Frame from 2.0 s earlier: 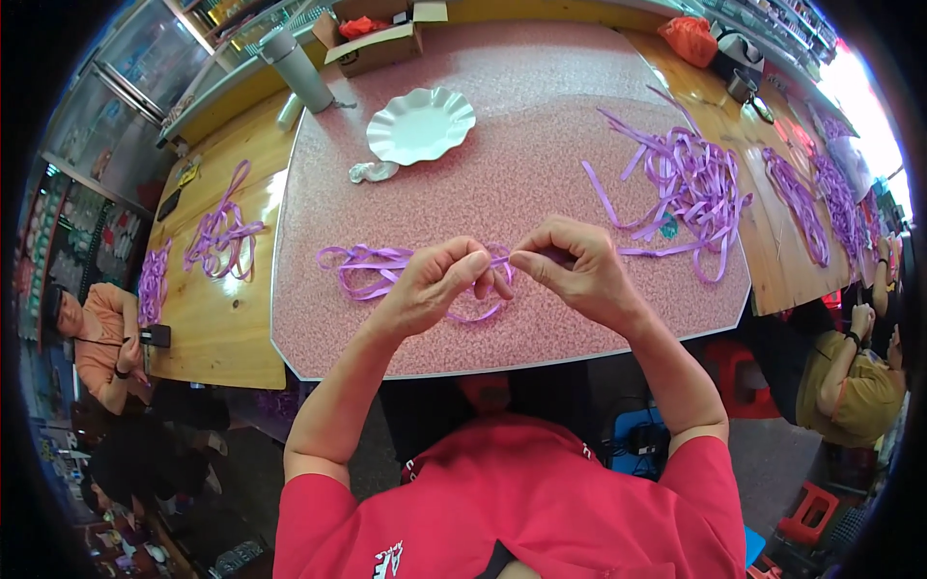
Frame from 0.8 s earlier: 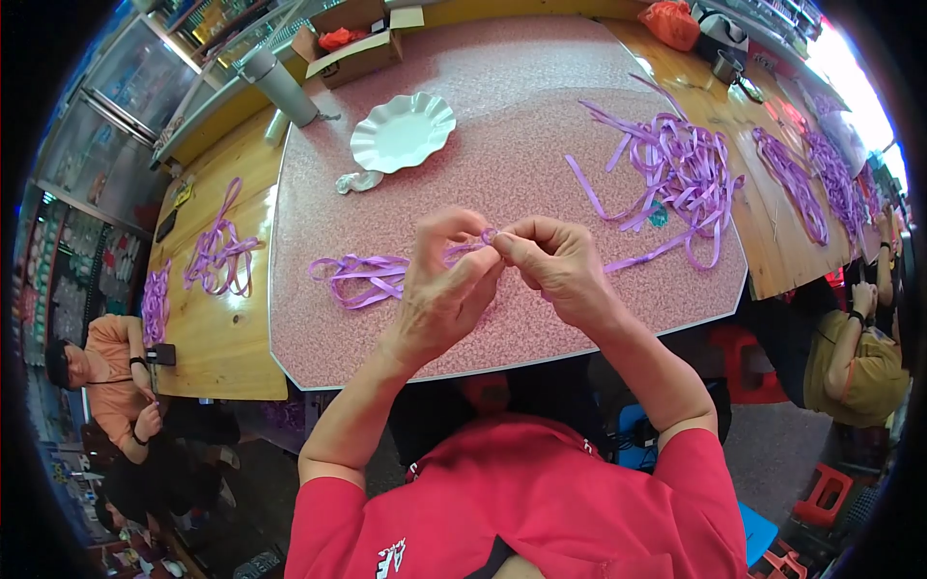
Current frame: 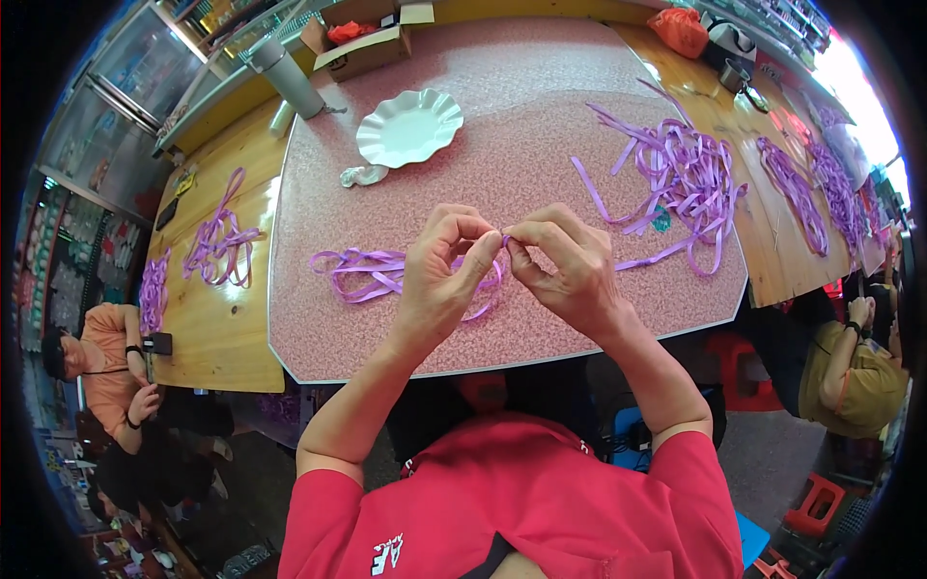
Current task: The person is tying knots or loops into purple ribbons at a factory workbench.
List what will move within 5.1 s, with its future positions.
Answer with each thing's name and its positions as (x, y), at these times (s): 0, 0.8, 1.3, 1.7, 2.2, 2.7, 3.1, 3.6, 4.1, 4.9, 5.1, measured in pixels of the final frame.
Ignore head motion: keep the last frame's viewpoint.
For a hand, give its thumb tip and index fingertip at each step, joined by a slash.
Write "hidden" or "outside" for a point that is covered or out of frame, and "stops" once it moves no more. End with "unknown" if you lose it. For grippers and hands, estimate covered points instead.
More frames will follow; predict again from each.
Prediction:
purple satin ribbon: (504, 239) (512, 256) (516, 233) (517, 236) (517, 231) (514, 230) (520, 233) (528, 237) (536, 245) stops
left hand: (496, 242)/(493, 235) (508, 251)/(506, 254) (511, 238)/(508, 228) (509, 241)/(511, 227) (509, 235)/(509, 221) (505, 240)/(501, 228) (509, 245)/(501, 233) (524, 248)/(516, 241) (530, 253)/(527, 248) stops
right hand: (515, 245)/(517, 234) (518, 257)/(522, 259) (529, 228)/(523, 239) (531, 235)/(526, 241) (533, 226)/(521, 231) (530, 228)/(517, 235) (530, 237)/(524, 234) (537, 247)/(538, 238) (543, 251)/(543, 240) stops

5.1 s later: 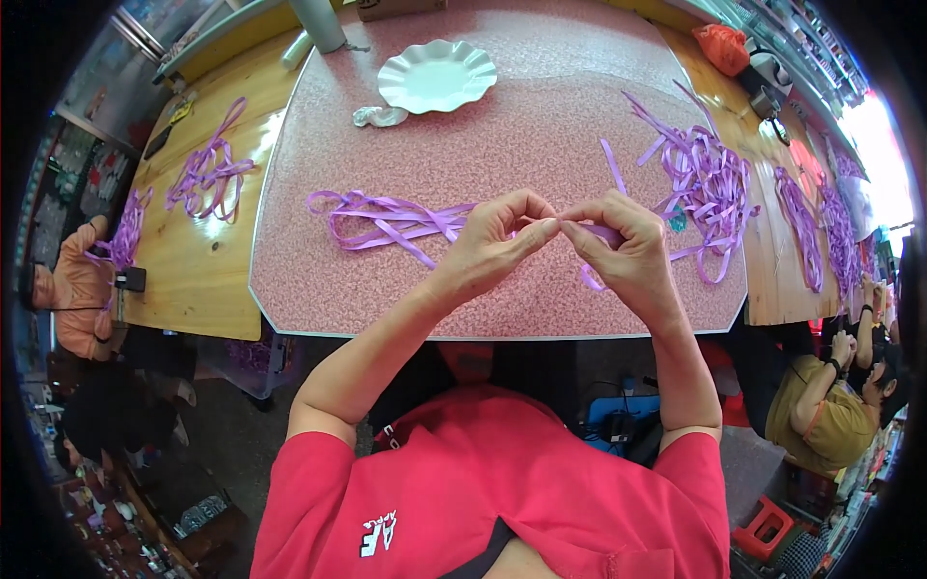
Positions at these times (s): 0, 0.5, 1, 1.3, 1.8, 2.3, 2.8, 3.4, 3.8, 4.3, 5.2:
purple satin ribbon: (568, 223) (565, 227) (563, 238) (532, 265) (549, 286) (584, 272) (550, 279) (545, 232) (506, 203) (530, 210) (596, 229)
left hand: (554, 225)/(554, 226) (549, 231)/(552, 228) (559, 248)/(560, 220) (522, 273)/(518, 263) (415, 253)/(406, 267) (555, 283)/(594, 251) (522, 286)/(528, 271) (293, 167)/(298, 199) (230, 177)/(234, 197) (253, 183)/(266, 189) (606, 227)/(633, 234)
right hand: (572, 229)/(570, 214) (569, 237)/(565, 221) (572, 233)/(579, 231) (544, 265)/(553, 263) (607, 254)/(607, 236) (608, 287)/(604, 277) (575, 285)/(566, 282) (635, 267)/(632, 268) (688, 252)/(683, 258) (712, 229)/(703, 212) (625, 244)/(643, 213)

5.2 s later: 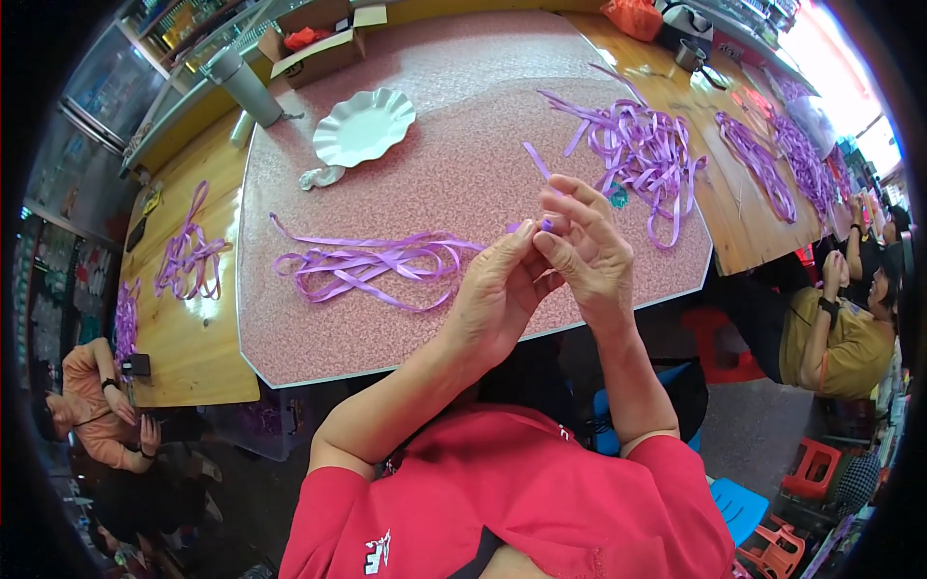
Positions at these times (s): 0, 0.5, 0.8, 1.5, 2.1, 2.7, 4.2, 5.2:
purple satin ribbon: (510, 229) (473, 202) (470, 204) (444, 233) (464, 227) (465, 237) (473, 233) (466, 213)
left hand: (518, 224)/(549, 222) (407, 198)/(435, 186) (289, 216)/(306, 198) (455, 239)/(472, 231) (452, 237)/(458, 228) (456, 243)/(460, 237) (474, 248)/(465, 242) (437, 178)/(433, 189)
right hand: (542, 234)/(550, 200) (673, 221)/(665, 199) (731, 228)/(728, 209) (473, 239)/(459, 217) (476, 229)/(465, 218) (485, 244)/(468, 223) (489, 241)/(478, 233) (448, 175)/(443, 173)

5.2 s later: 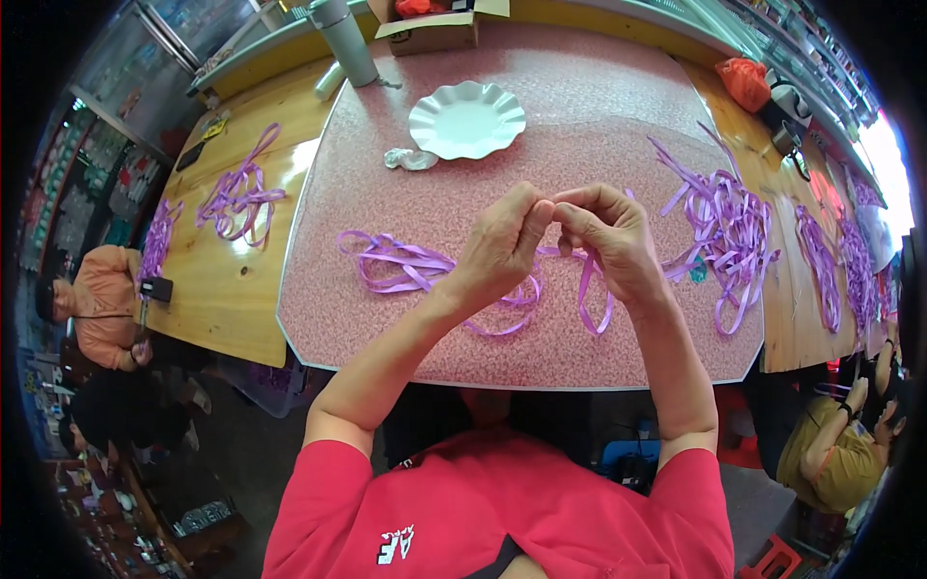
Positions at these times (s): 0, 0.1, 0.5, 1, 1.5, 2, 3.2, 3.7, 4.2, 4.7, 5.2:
purple satin ribbon: (571, 253) (569, 251) (565, 267) (545, 246) (540, 236) (538, 241) (541, 238) (538, 209) (538, 214) (542, 210) (546, 211)
left hand: (553, 208)/(542, 217) (545, 205)/(537, 215) (539, 211)/(534, 222) (530, 208)/(542, 232) (526, 209)/(540, 229) (535, 215)/(537, 231) (533, 216)/(542, 232) (517, 198)/(530, 203) (535, 224)/(538, 203) stops
right hand: (564, 209)/(558, 204) (556, 207)/(550, 201) (543, 222)/(539, 211) (542, 225)/(543, 217) (543, 230)/(541, 215) (543, 229)/(544, 220) (548, 223)/(544, 217) (550, 217)/(544, 212) (554, 214)/(543, 220) (557, 210)/(541, 215) (561, 212)/(547, 213)

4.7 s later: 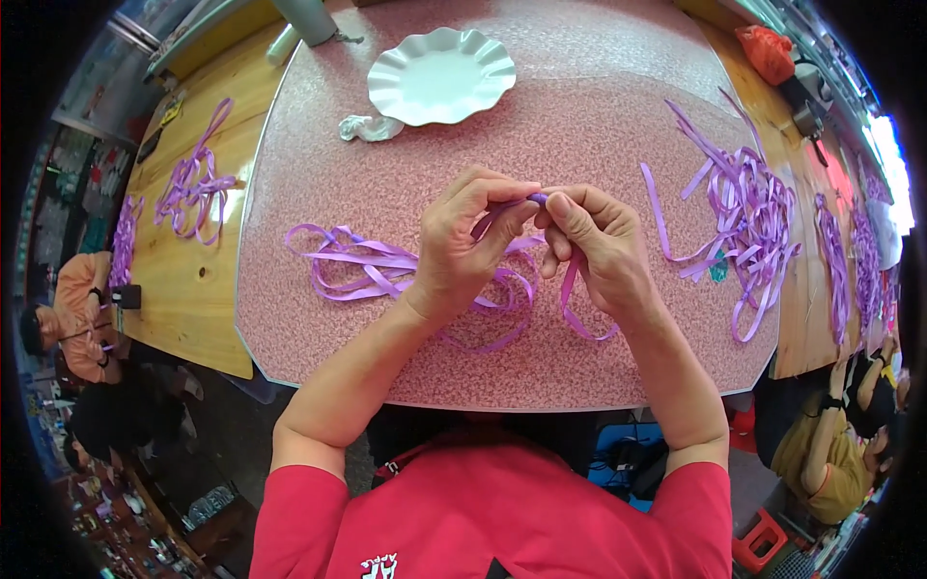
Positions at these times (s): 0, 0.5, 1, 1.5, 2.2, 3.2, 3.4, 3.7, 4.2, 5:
purple satin ribbon: (537, 198) (547, 202) (555, 214) (542, 202) (529, 221) (534, 205) (531, 209) (525, 216) (526, 230) (519, 225)
left hand: (528, 212)/(531, 192) (529, 213)/(535, 195) (539, 220)/(546, 203) (525, 204)/(528, 201) (519, 204)/(520, 237) (523, 195)/(530, 220) (518, 201)/(528, 220) (518, 204)/(517, 230) (521, 212)/(525, 240) (513, 213)/(512, 235)
right hand: (558, 199)/(537, 205) (563, 204)/(544, 203) (566, 202)/(557, 219) (552, 211)/(544, 205) (540, 229)/(541, 216) (545, 220)/(541, 200) (543, 224)/(536, 202) (541, 228)/(536, 210) (535, 238)/(541, 223) (534, 240)/(536, 217)

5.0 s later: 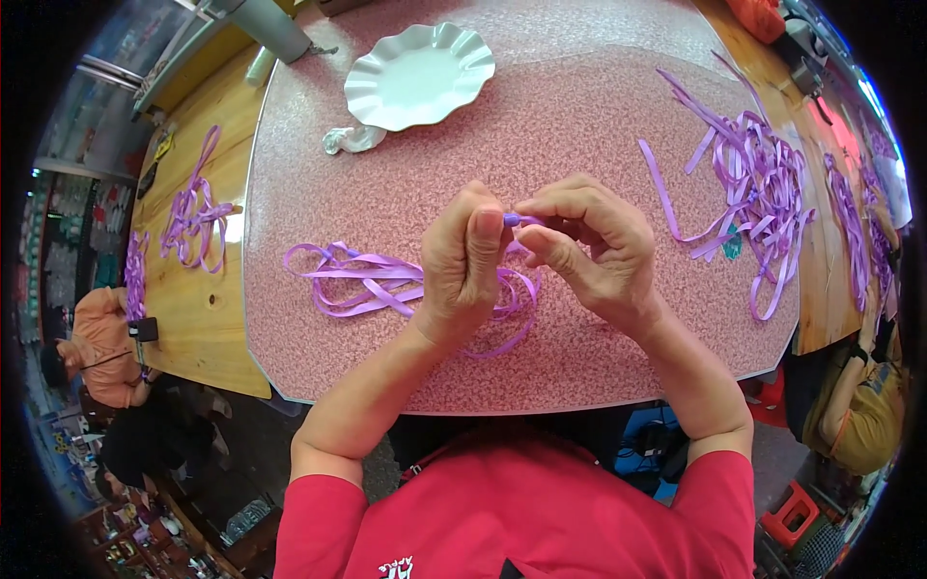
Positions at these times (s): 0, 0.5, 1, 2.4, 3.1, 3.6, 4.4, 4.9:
purple satin ribbon: (514, 220) (517, 219) (518, 221) (495, 270) stops
purple satin ribbon: (679, 239) (679, 239) (679, 239) (660, 172) (683, 210) (681, 210) (678, 203) (672, 200)
left hand: (500, 213)/(505, 235) (510, 213)/(511, 234) (506, 209)/(517, 240) (443, 127)/(398, 80) (550, 191)/(562, 153) (543, 181)/(552, 162) (542, 168)/(542, 155) (533, 185)/(528, 178)
right hand: (526, 238)/(526, 213) (529, 235)/(530, 223) (524, 232)/(535, 215) (567, 156)/(569, 161) (565, 170)/(562, 177) (562, 170)/(560, 180) (557, 172)/(551, 164) (555, 180)/(550, 170)

